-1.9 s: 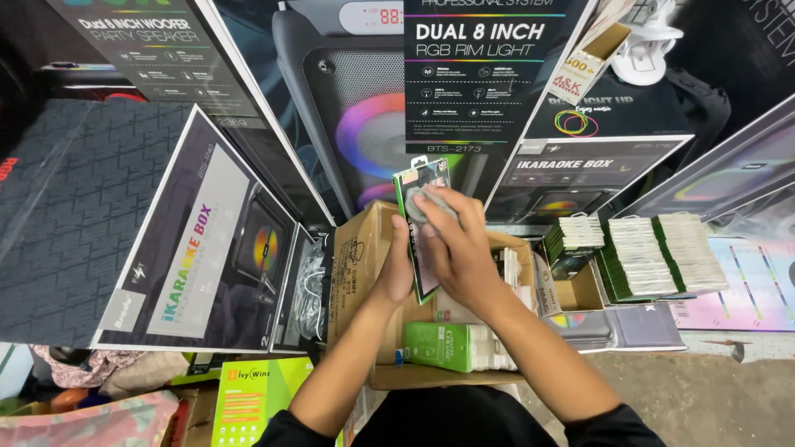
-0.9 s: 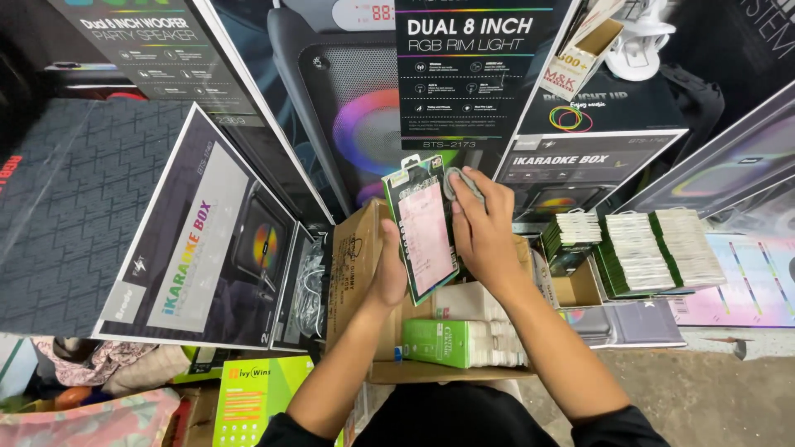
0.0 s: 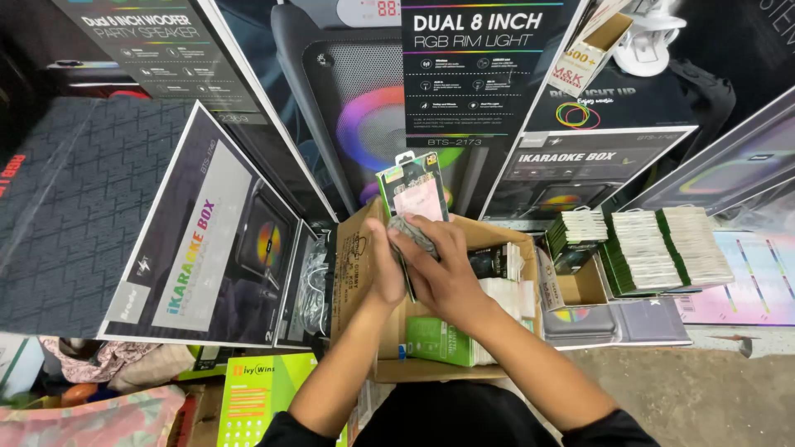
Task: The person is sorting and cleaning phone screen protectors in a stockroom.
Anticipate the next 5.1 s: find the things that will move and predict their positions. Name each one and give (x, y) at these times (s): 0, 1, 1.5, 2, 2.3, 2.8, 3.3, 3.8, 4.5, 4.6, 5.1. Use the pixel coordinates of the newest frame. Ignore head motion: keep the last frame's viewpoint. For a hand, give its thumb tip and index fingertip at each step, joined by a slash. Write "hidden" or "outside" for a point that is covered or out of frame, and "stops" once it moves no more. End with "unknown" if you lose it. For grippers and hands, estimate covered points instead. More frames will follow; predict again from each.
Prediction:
green and black screen protector package: (416, 221) (406, 220) (405, 216) (397, 218) (394, 218) (392, 219) (393, 222) (398, 227) stops
grey cleaning cloth: (409, 233) (456, 201) (410, 246) (418, 235) (431, 224) (458, 210) (433, 254) (407, 273) (449, 240) (464, 229) (480, 223)
left hand: (362, 220)/(431, 192) (369, 208)/(415, 188) (367, 208)/(416, 185) (361, 210)/(407, 184) (356, 211)/(404, 183) (371, 205)/(408, 184) (372, 208)/(402, 186) (377, 217)/(409, 196) (376, 218)/(408, 199) (375, 217)/(403, 196) (365, 205)/(404, 201)
right hand: (411, 264)/(395, 236) (454, 223)/(447, 199) (412, 272)/(403, 244) (418, 260)/(410, 230) (431, 245)/(425, 217) (458, 230)/(454, 205) (440, 276)/(432, 253) (414, 297)/(400, 274) (454, 253)/(444, 237) (465, 242)/(457, 226) (486, 223)/(478, 208)

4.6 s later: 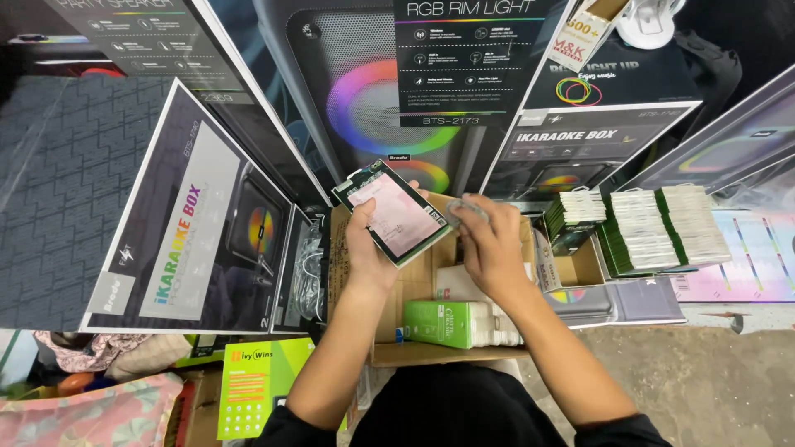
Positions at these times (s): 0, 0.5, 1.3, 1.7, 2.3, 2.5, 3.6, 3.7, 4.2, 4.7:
green and black screen protector package: (393, 214) (395, 214) (403, 204) (411, 206) (419, 216) (424, 219) (424, 220) (422, 219) (417, 220) (411, 223)
grey cleaning cloth: (462, 211) (479, 205) (445, 255) (466, 239) (450, 204) (427, 188) (440, 161) (445, 157) (410, 188) (398, 195)
left hand: (371, 200)/(400, 179) (360, 188)/(401, 183) (406, 197)/(379, 179) (409, 211)/(389, 178) (418, 221)/(400, 183) (423, 224)/(409, 187) (425, 226)/(410, 187) (423, 224)/(406, 186) (384, 211)/(407, 190) (380, 213)/(397, 187)
right hand: (463, 224)/(455, 208) (485, 205)/(477, 189) (427, 259)/(430, 237) (453, 236)/(448, 223) (454, 210)/(449, 185) (435, 207)/(427, 179) (442, 179)/(436, 152) (447, 177)/(441, 150) (417, 208)/(407, 180) (405, 215)/(392, 186)

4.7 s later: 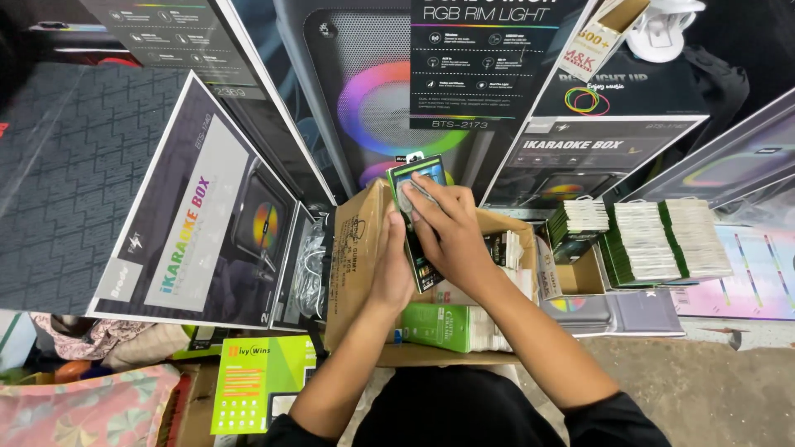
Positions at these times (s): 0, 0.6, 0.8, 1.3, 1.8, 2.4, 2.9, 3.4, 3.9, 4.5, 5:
green and black screen protector package: (421, 226) (424, 227) (419, 223) (417, 223) (415, 220) (417, 220) (408, 216) (402, 217) (404, 218) (406, 205) (399, 208)
grey cleaning cloth: (411, 197) (446, 185) (455, 185) (426, 212) (417, 214) (458, 192) (407, 230) (422, 224) (448, 208) (410, 246) (431, 231)
left hand: (391, 215)/(408, 190) (395, 216)/(400, 192) (392, 215)/(397, 186) (374, 211)/(404, 184) (374, 213)/(401, 186) (389, 212)/(398, 188) (368, 211)/(392, 184) (379, 213)/(386, 185) (379, 212)/(389, 187) (384, 207)/(386, 183) (376, 208)/(379, 183)
right hand: (416, 217)/(406, 188) (449, 202)/(444, 175) (463, 199)/(455, 172) (418, 235)/(419, 210) (421, 230)/(414, 213) (461, 201)/(458, 188) (412, 252)/(407, 230) (421, 239)/(418, 221) (448, 218)/(447, 204) (410, 267)/(408, 249) (429, 244)/(426, 229)

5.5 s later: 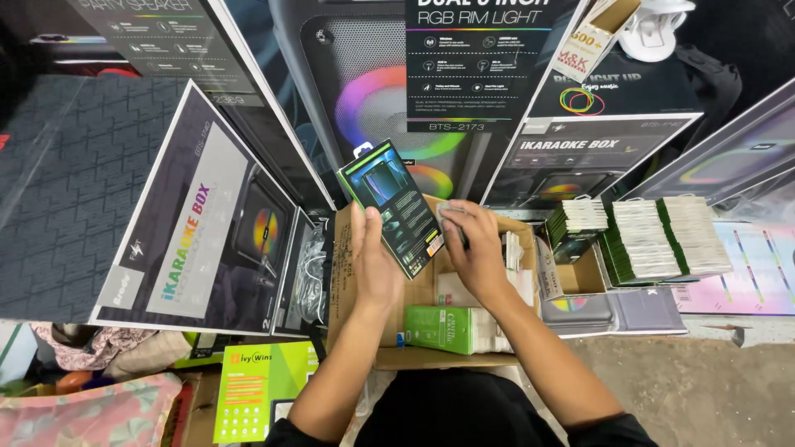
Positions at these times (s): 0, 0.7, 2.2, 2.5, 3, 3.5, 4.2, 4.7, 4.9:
green and black screen protector package: (393, 209) (391, 204) (396, 222) (400, 225) (433, 227) (435, 222) (453, 240) (467, 239) (468, 237)
grey cleaning cloth: (447, 215) (414, 266) (471, 247) (477, 251) (492, 236) (499, 232) (495, 200) (480, 169) (479, 172)
left hand: (370, 210)/(371, 185) (362, 207)/(363, 184) (360, 221)/(386, 208) (357, 226)/(383, 213) (393, 219)/(434, 198) (414, 213)/(439, 200) (445, 223)/(436, 204) (457, 213)/(451, 192) (457, 209)/(451, 189)
right hand: (446, 226)/(445, 212) (415, 283)/(411, 266) (482, 234)/(474, 224) (488, 235)/(477, 230) (502, 230)/(488, 223) (509, 218)/(496, 204) (498, 198)/(483, 185) (486, 178)/(473, 161) (484, 184)/(473, 165)

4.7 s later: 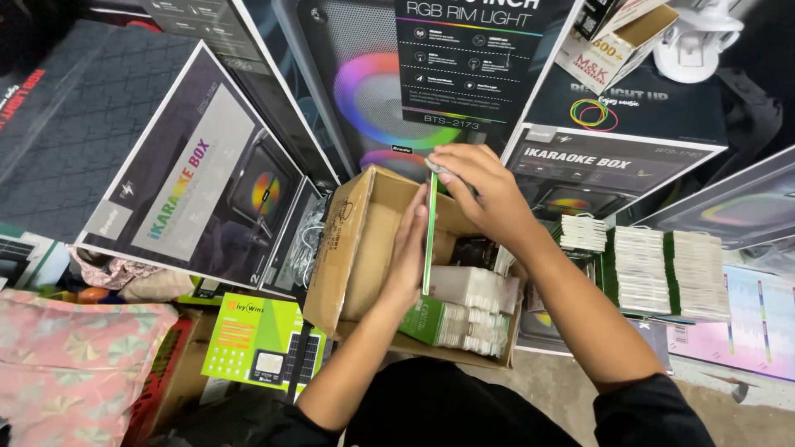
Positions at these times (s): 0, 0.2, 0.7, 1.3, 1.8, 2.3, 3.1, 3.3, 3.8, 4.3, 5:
green and black screen protector package: (430, 235) (431, 233) (430, 203) (428, 192) (432, 196) (442, 196) (433, 189) (435, 197) (447, 205) (442, 200) (432, 190)
grey cleaning cloth: (439, 168) (437, 170) (434, 201) (432, 270) (472, 252) (475, 254) (465, 249) (470, 242) (472, 152) (447, 162) (430, 246)
left hand: (419, 208)/(426, 187) (420, 204)/(427, 184) (422, 188)/(433, 173) (419, 174)/(426, 164) (410, 184)/(442, 188) (417, 182)/(459, 187) (426, 186)/(412, 167) (424, 186)/(426, 166) (436, 187)/(441, 168) (431, 183)/(440, 168) (422, 180)/(430, 166)
right hand: (443, 177)/(432, 159) (441, 183)/(430, 163) (442, 218)/(428, 198) (445, 286)/(439, 275) (466, 244)/(463, 230) (462, 243)/(458, 232) (443, 256)/(451, 230) (465, 242)/(463, 217) (479, 160)/(471, 139) (460, 183)/(447, 160) (448, 268)/(432, 254)

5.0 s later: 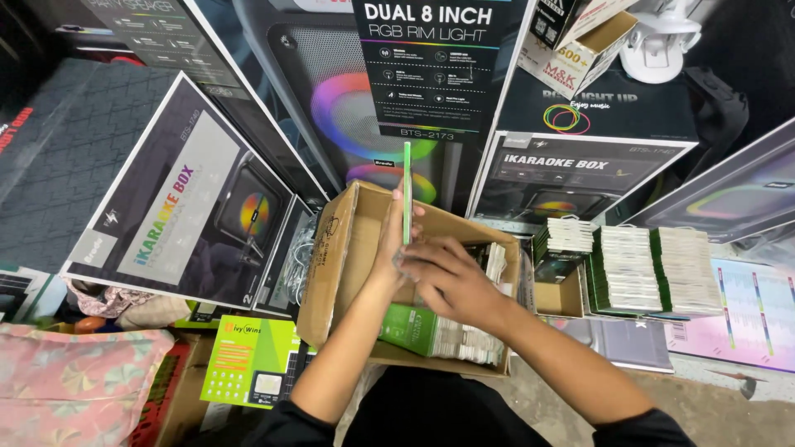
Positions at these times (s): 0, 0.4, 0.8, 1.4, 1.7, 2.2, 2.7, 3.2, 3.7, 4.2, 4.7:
green and black screen protector package: (407, 202) (401, 211) (383, 225) (405, 262) (466, 265) (564, 257) (579, 253) (578, 255) (571, 257) (580, 250) (580, 250)
grey cleaning cloth: (402, 260) (402, 297) (437, 273) (440, 297) (486, 291) (584, 292) (600, 284) (584, 287) (574, 294) (585, 274) (584, 274)
left hand: (395, 194)/(405, 179) (390, 200)/(402, 188) (362, 216)/(409, 219) (387, 249)/(409, 249) (456, 261)/(465, 254) (536, 261)/(538, 258) (555, 262)/(551, 255) (559, 264)/(549, 259) (558, 276)/(545, 258) (577, 248)/(543, 237) (586, 245)/(551, 232)
right hand: (423, 280)/(404, 268) (423, 311)/(403, 303) (424, 273)/(419, 266) (435, 280)/(441, 252) (490, 271)/(491, 249) (588, 271)/(586, 258) (598, 270)/(603, 252) (583, 272)/(596, 257) (574, 278)/(586, 266) (578, 257)/(593, 238) (577, 256)/(587, 237)

